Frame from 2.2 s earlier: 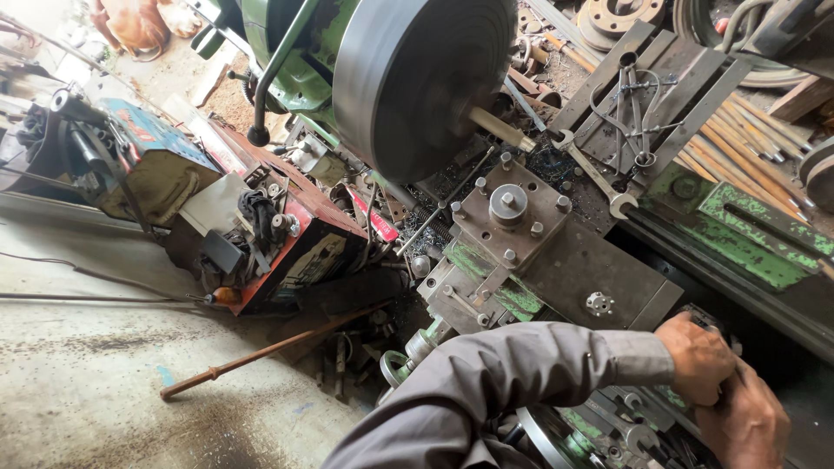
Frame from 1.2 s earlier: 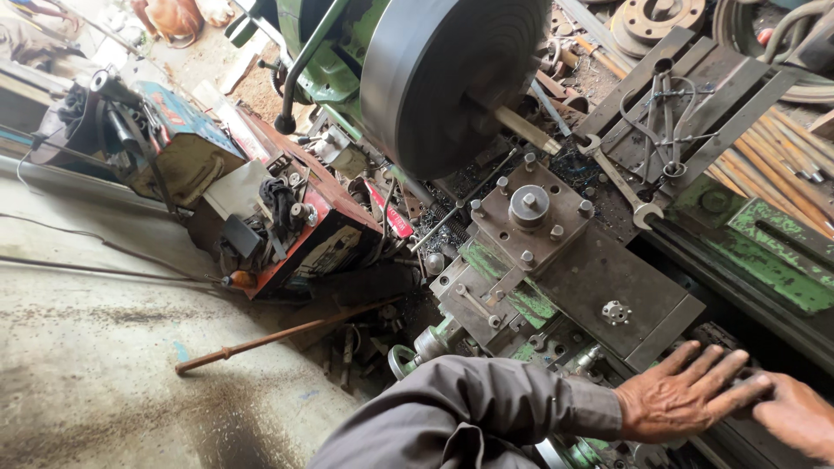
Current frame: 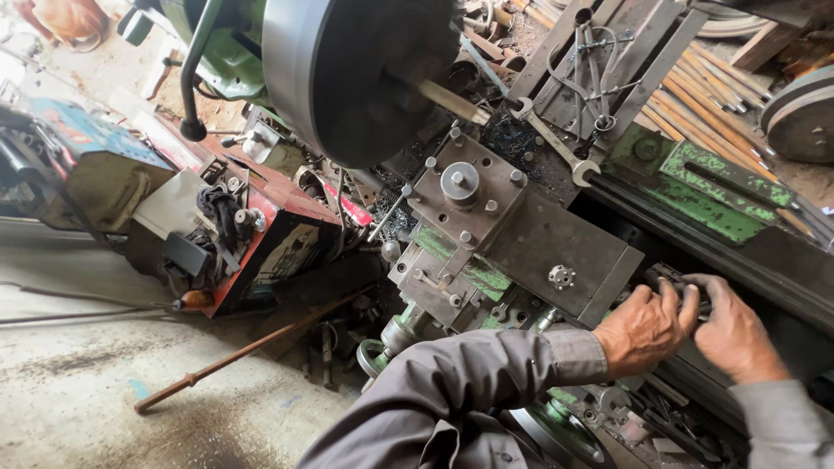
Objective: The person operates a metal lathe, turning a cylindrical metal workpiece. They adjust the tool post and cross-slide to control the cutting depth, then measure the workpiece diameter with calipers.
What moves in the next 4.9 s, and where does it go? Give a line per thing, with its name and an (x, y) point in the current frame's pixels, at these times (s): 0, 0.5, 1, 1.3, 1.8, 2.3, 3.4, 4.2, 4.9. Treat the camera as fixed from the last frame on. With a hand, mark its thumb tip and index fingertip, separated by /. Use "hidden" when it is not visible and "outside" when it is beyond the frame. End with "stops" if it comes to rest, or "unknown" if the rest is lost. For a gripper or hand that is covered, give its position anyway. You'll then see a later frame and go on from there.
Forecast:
chrome ball crank handle of the compound slide: (691, 300) (685, 333) hidden hidden hidden hidden (681, 333) (689, 347) (691, 335)
left hand: (670, 325)/(690, 283) (661, 350)/(676, 293) (661, 351)/(665, 339) (668, 353)/(676, 338) (664, 350)/(692, 291) (662, 356)/(689, 314) (666, 327)/(678, 288) (670, 356)/(667, 339) (676, 336)/(686, 292)
right hand: (698, 308)/(687, 277) (649, 335)/(689, 308) (643, 327)/(684, 308) (644, 336)/(676, 316) (650, 334)/(672, 322) (670, 332)/(675, 326) (687, 354)/(700, 318) (670, 346)/(679, 318) (686, 345)/(690, 328)

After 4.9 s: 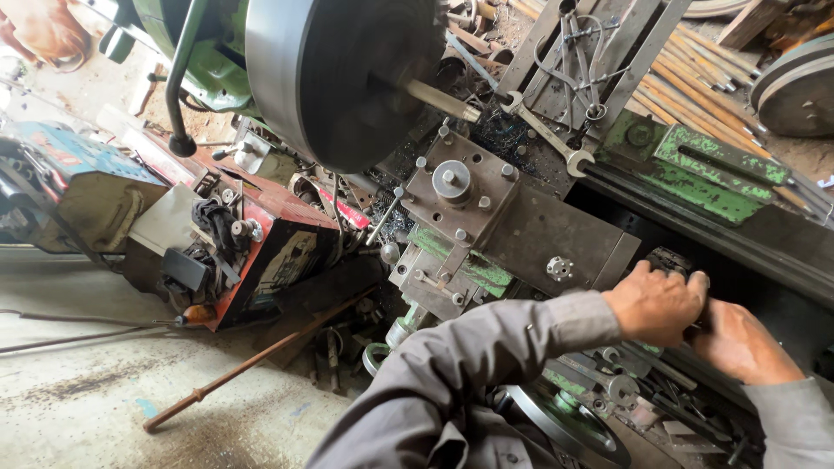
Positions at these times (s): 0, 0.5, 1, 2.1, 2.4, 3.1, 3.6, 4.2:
chrome ball crank handle of the compound slide: (693, 326) (682, 310) (680, 303) (685, 330) hidden hidden hidden hidden
left hand: (678, 327)/(685, 283) (663, 345)/(698, 308) (677, 318)/(703, 288) (670, 330)/(678, 282) (671, 339)/(675, 314) (662, 336)/(669, 317) (658, 344)/(689, 297) (665, 318)/(690, 287)
right hand: (689, 336)/(692, 318) (696, 329)/(684, 317) (695, 331)/(689, 326) (659, 313)/(680, 301) (653, 316)/(671, 306) (657, 320)/(674, 307) (671, 315)/(675, 321) (678, 318)/(676, 313)

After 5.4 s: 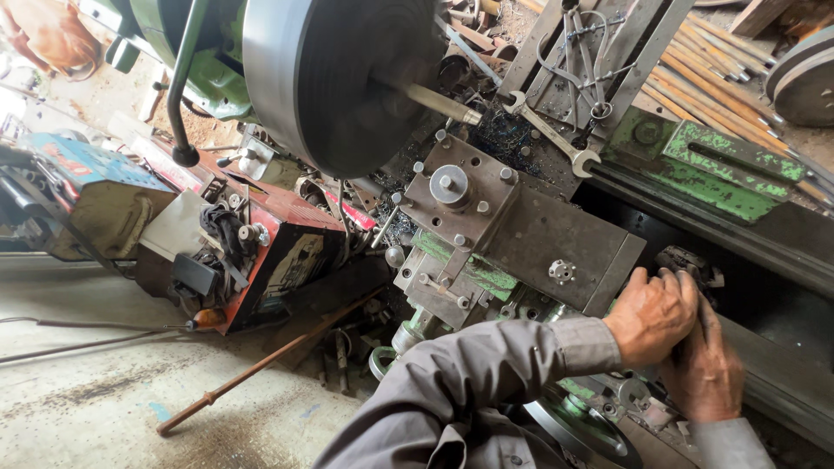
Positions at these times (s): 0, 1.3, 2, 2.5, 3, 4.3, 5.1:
left hand: (669, 321)/(681, 272) (671, 349)/(701, 305) (685, 316)/(718, 291) (674, 312)/(700, 278) (669, 330)/(689, 273) (665, 336)/(696, 281) (670, 326)/(697, 289)
right hand: (665, 341)/(692, 301) (705, 333)/(689, 296) (690, 321)/(688, 313) (697, 326)/(673, 316) (680, 316)/(715, 289) (653, 309)/(678, 297) (674, 315)/(673, 317)

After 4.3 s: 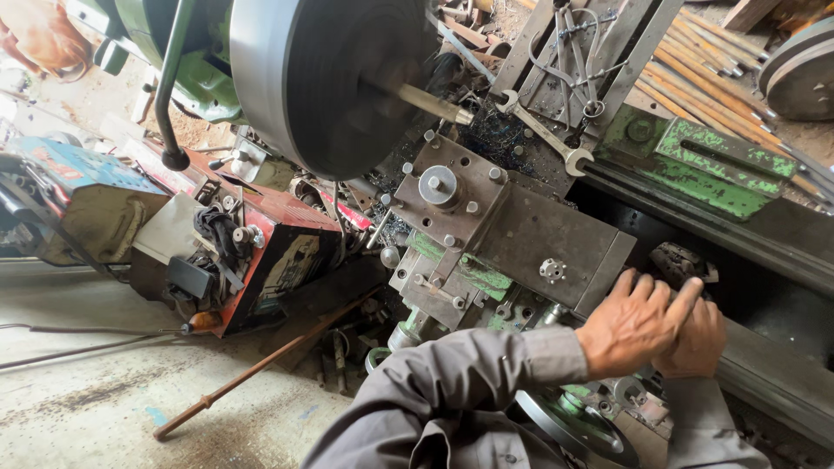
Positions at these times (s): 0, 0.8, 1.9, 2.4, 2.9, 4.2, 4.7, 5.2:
chrome ball crank handle of the compound slide: hidden hidden (677, 336) hidden hidden (676, 297) (674, 287) (687, 314)
left hand: (657, 333)/(688, 277) (662, 323)/(689, 286) (660, 321)/(678, 265) (661, 332)/(668, 272) (667, 339)/(678, 260) (671, 326)/(696, 290) (671, 314)/(686, 273) (667, 316)/(676, 270)
right hand: (646, 305)/(671, 293) (668, 310)/(667, 312) (664, 344)/(694, 299) (656, 326)/(677, 294) (666, 330)/(676, 303) (698, 314)/(675, 305) (690, 313)/(677, 314) (661, 311)/(688, 282)

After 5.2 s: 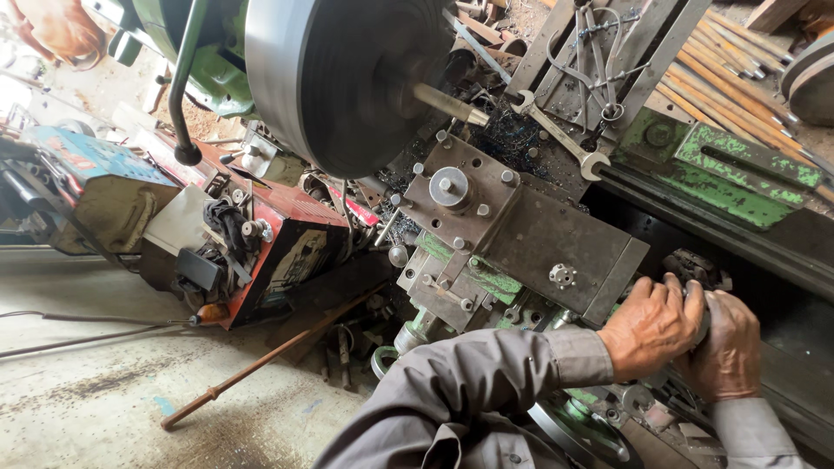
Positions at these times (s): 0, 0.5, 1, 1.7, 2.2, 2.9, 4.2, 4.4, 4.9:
chrome ball crank handle of the compound slide: (697, 323) hidden hidden hidden (688, 330) hidden (686, 304) (685, 301) (685, 294)
left hand: (677, 325)/(688, 278) (679, 330)/(688, 271) (662, 350)/(696, 297) (667, 333)/(694, 297) (669, 325)/(688, 279) (668, 347)/(676, 277) (679, 333)/(705, 301) (677, 329)/(698, 291) (674, 323)/(685, 275)
right hand: (670, 319)/(698, 291) (660, 324)/(684, 299) (663, 320)/(678, 301) (671, 332)/(670, 316) (683, 344)/(684, 322) (669, 345)/(690, 301) (703, 327)/(687, 320) (704, 323)/(689, 319) (708, 304)/(685, 280)

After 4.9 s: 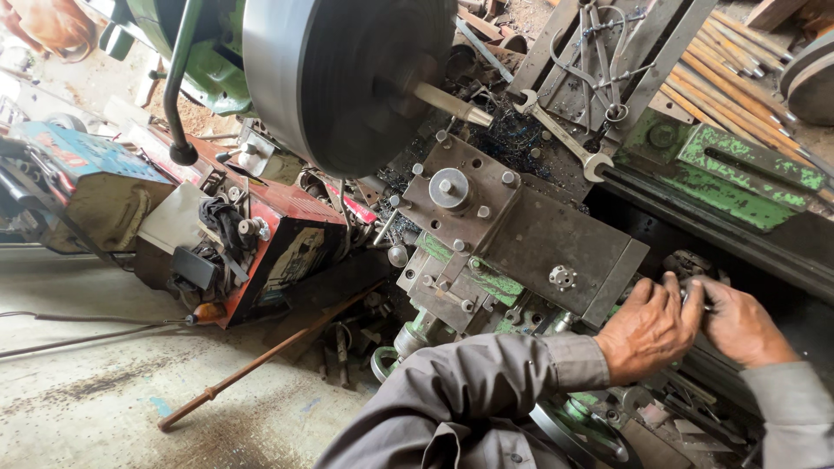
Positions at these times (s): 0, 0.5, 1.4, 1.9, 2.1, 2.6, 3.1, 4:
chrome ball crank handle of the compound slide: (689, 297) hidden hidden (681, 354) (690, 353) (700, 354) (672, 317) (702, 329)
left hand: (678, 327)/(691, 279) (684, 331)/(685, 280) (660, 346)/(699, 304) (673, 330)/(691, 285) (673, 336)/(686, 282) (681, 353)/(718, 291) (432, 379)/(439, 368) (275, 171)/(234, 142)
right hand: (711, 307)/(688, 282) (661, 324)/(686, 295) (656, 330)/(670, 330) (684, 356)/(688, 346) (691, 369)/(693, 352) (714, 340)/(719, 330) (699, 298)/(697, 310) (720, 304)/(704, 311)

